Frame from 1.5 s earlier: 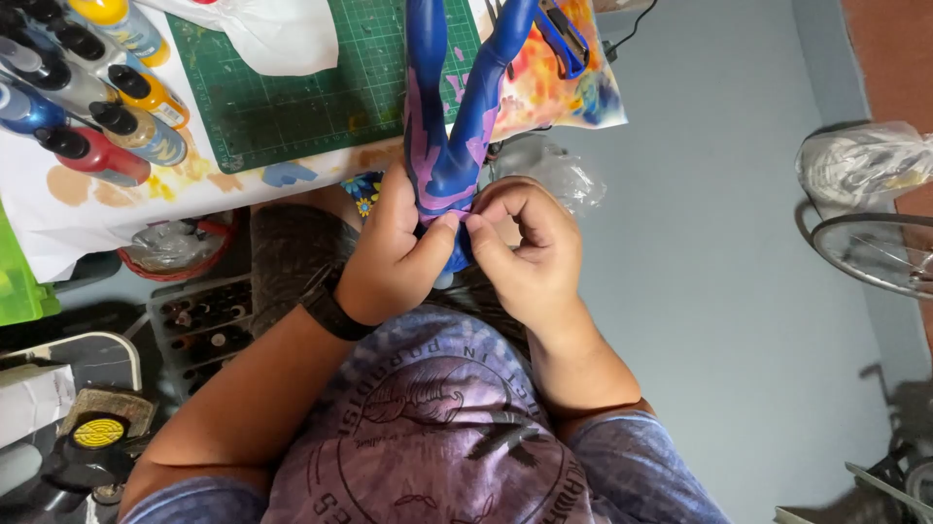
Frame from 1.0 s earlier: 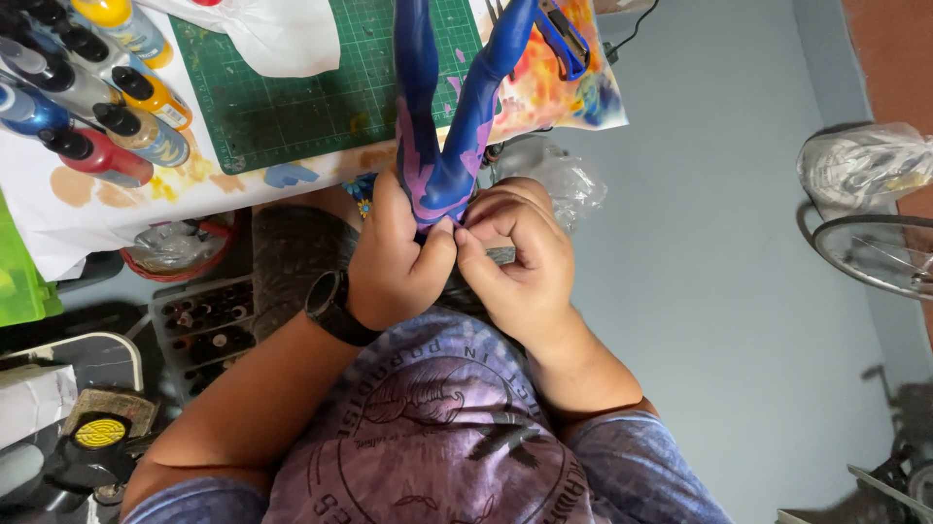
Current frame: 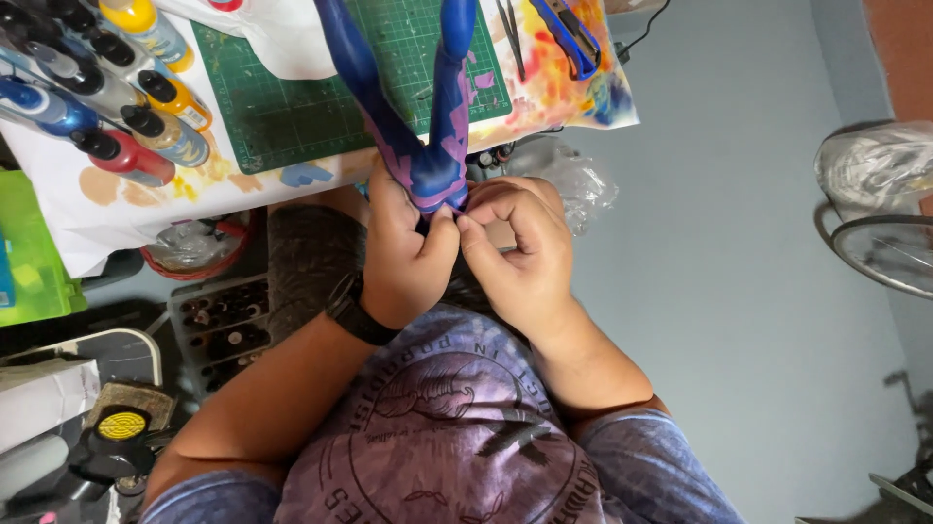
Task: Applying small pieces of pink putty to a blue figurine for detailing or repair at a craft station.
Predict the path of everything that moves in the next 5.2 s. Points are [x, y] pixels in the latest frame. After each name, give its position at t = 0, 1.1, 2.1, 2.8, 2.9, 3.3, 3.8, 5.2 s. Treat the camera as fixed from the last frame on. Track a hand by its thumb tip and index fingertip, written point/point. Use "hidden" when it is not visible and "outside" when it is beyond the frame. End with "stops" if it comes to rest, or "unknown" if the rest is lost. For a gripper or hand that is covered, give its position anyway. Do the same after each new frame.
blue figurine: [433, 169] [411, 168] [424, 189] [421, 161] [421, 144] [440, 150] [445, 161] [449, 150]
thin pink tape strip: [453, 213] [448, 202] [471, 206] [483, 173] [463, 178] [487, 184] [488, 202] [485, 183]
left hand: [435, 206]/[399, 136] [424, 199]/[397, 129] [446, 217]/[430, 150] [456, 192]/[449, 124] [441, 186]/[443, 117] [465, 195]/[451, 121] [483, 201]/[447, 125] [472, 200]/[436, 124]
right hand: [463, 212]/[471, 222] [477, 229]/[466, 217] [473, 228]/[467, 205] [476, 220]/[470, 187] [508, 211]/[530, 187] [497, 189]/[507, 171] [491, 193]/[497, 190] [492, 177]/[499, 178]

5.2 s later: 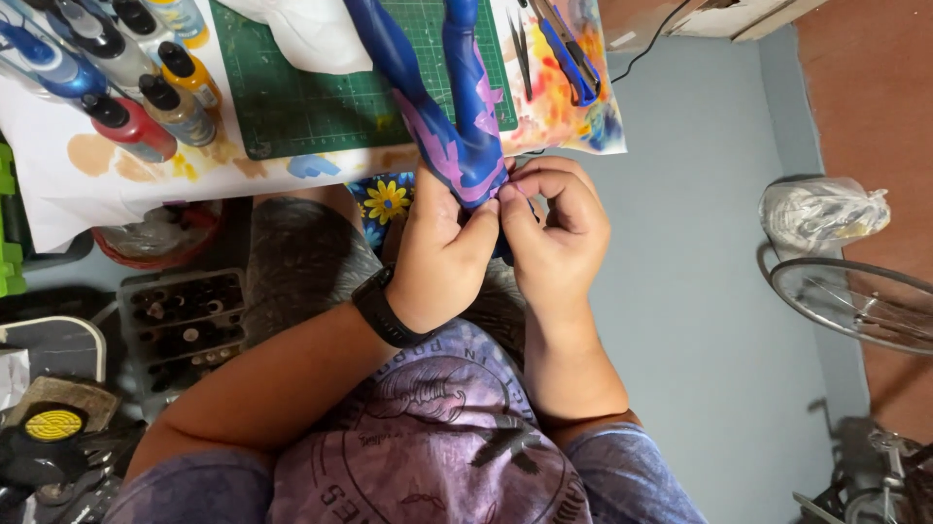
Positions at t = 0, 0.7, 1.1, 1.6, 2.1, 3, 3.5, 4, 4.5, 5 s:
blue figurine: [468, 156] [472, 162] [476, 166] [484, 168] [492, 171] [473, 165] [473, 174] stops
thin pink tape strip: [500, 191] [501, 195] [500, 199] [514, 205] [519, 203] [489, 204] [500, 209] [495, 215] [489, 210] [487, 213]
left hand: [483, 206]/[457, 130] [481, 210]/[452, 129] [482, 212]/[455, 130] [494, 218]/[479, 145] [484, 217]/[482, 142] [475, 212]/[478, 139] [478, 215]/[459, 134] [473, 210]/[435, 125] [471, 205]/[436, 128] [468, 211]/[432, 137]
right hand: [507, 185]/[515, 187] [507, 191]/[515, 196] [503, 190]/[515, 196] [504, 194]/[521, 202] [512, 202]/[537, 190] [502, 205]/[522, 181] [510, 207]/[511, 210] [500, 218]/[508, 219] stops

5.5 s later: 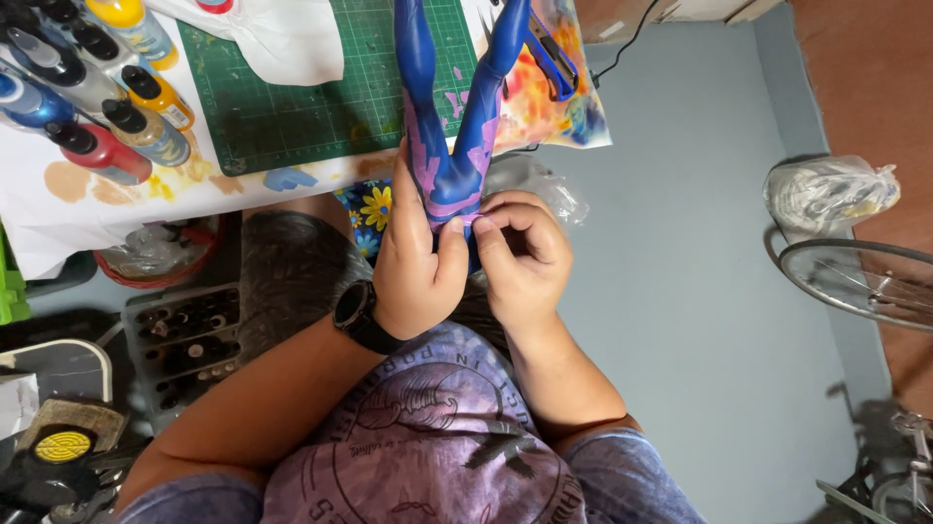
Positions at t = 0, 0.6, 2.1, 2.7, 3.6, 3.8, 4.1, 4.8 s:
blue figurine: [450, 179] [452, 181] [453, 190] [457, 192] [454, 199] [453, 200] [445, 192] [451, 181]
left hand: [443, 216]/[400, 146] [443, 216]/[401, 145] [447, 227]/[406, 159] [450, 229]/[404, 162] [454, 238]/[403, 172] [456, 234]/[406, 170] [448, 219]/[403, 146] [438, 212]/[408, 141]
right hand: [478, 218]/[486, 225] [478, 214]/[485, 224] [476, 227]/[482, 236] [479, 219]/[485, 232] [476, 224]/[486, 236] [475, 227]/[489, 232] [489, 218]/[507, 209] [485, 204]/[500, 202]

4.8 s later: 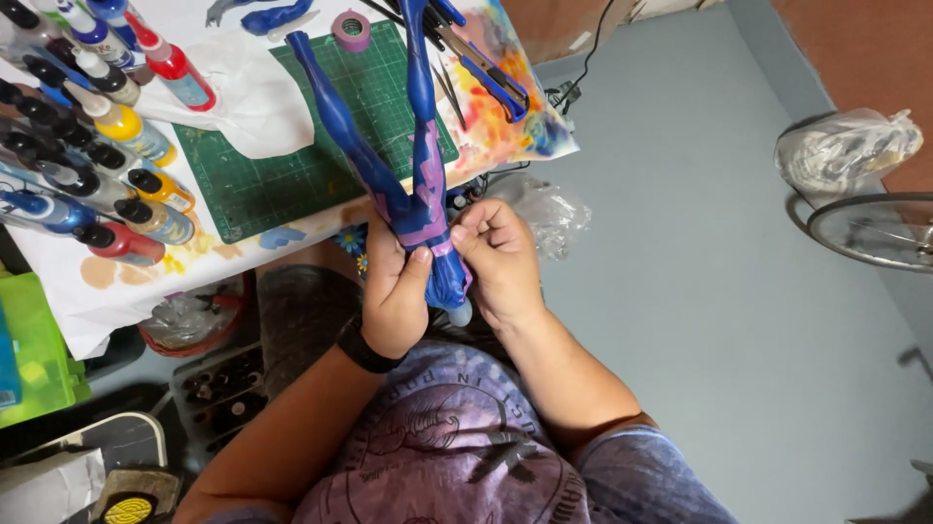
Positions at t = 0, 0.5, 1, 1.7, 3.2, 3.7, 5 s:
blue figurine: [415, 214] [429, 215] [432, 225] [431, 226] [425, 207] [423, 198] [431, 206]
left hand: [407, 243]/[368, 186] [426, 245]/[382, 181] [425, 258]/[390, 197] [428, 257]/[389, 202] [424, 231]/[388, 179] [419, 225]/[388, 176] [426, 229]/[395, 177]
right hand: [451, 229]/[466, 224] [458, 250]/[468, 224] [451, 258]/[463, 229] [446, 257]/[462, 226] [444, 241]/[453, 215] [457, 224]/[451, 211] [446, 235]/[453, 213]

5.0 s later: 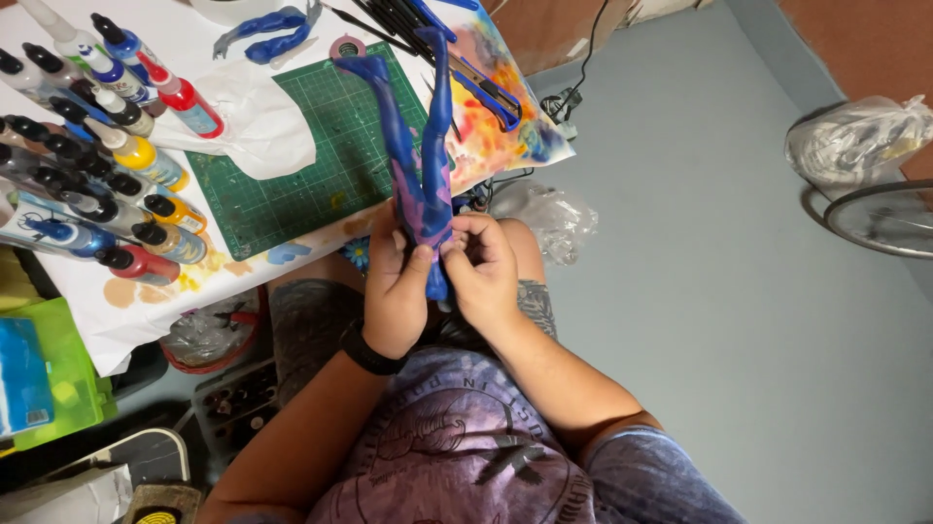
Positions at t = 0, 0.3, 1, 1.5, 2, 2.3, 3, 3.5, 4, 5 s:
blue figurine: [429, 217] [411, 199] [388, 182] [400, 182] [397, 180] [392, 184] [409, 188] [395, 196] [430, 252] [332, 206]
thin pink tape strip: [442, 249] [423, 235] [401, 216] [411, 217] hidden hidden hidden hidden hidden hidden
left hand: [425, 239]/[392, 191] [403, 222]/[387, 172] [374, 202]/[359, 150] [382, 200]/[371, 144] [412, 208]/[383, 153] [402, 198]/[394, 157] [404, 211]/[409, 167] [383, 200]/[380, 159] [365, 296]/[390, 250] [338, 241]/[338, 205]
right hand: [446, 245]/[451, 223] [463, 235]/[448, 220] [428, 275]/[448, 218] [423, 277]/[433, 226] [421, 271]/[446, 223] [420, 267]/[443, 224] [430, 269]/[457, 219] [455, 266]/[463, 224] [548, 145]/[546, 137] [390, 213]/[383, 195]

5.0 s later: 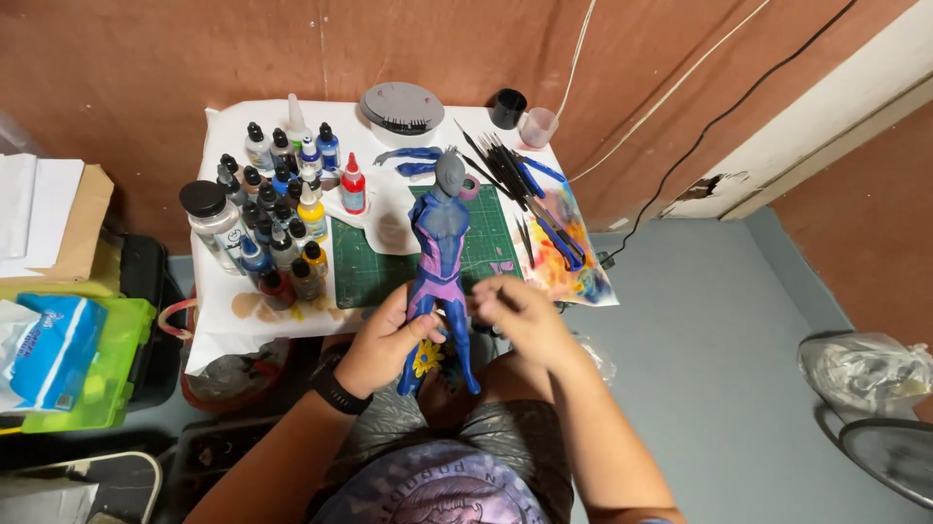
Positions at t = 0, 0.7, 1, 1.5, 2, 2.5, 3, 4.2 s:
blue figurine: [437, 287] [455, 305] [452, 298] [405, 209] [391, 208] stops
pink masking tape roll: [469, 186] [469, 186] [469, 186] [469, 186] [469, 186] [458, 188] [480, 311] hidden
left hand: [429, 315]/[437, 288] [442, 330]/[449, 286] [439, 324]/[444, 281] [378, 281]/[383, 234] [386, 276]/[370, 238] [440, 304]/[444, 280] [474, 300]/[484, 281] [478, 313]/[464, 329]
right hand: [480, 305]/[475, 290] [461, 351]/[464, 331] [453, 349]/[459, 323] [415, 261]/[425, 270] [422, 223]/[421, 229] [459, 204]/[461, 193] [533, 307]/[526, 287] [569, 305]/[564, 291]

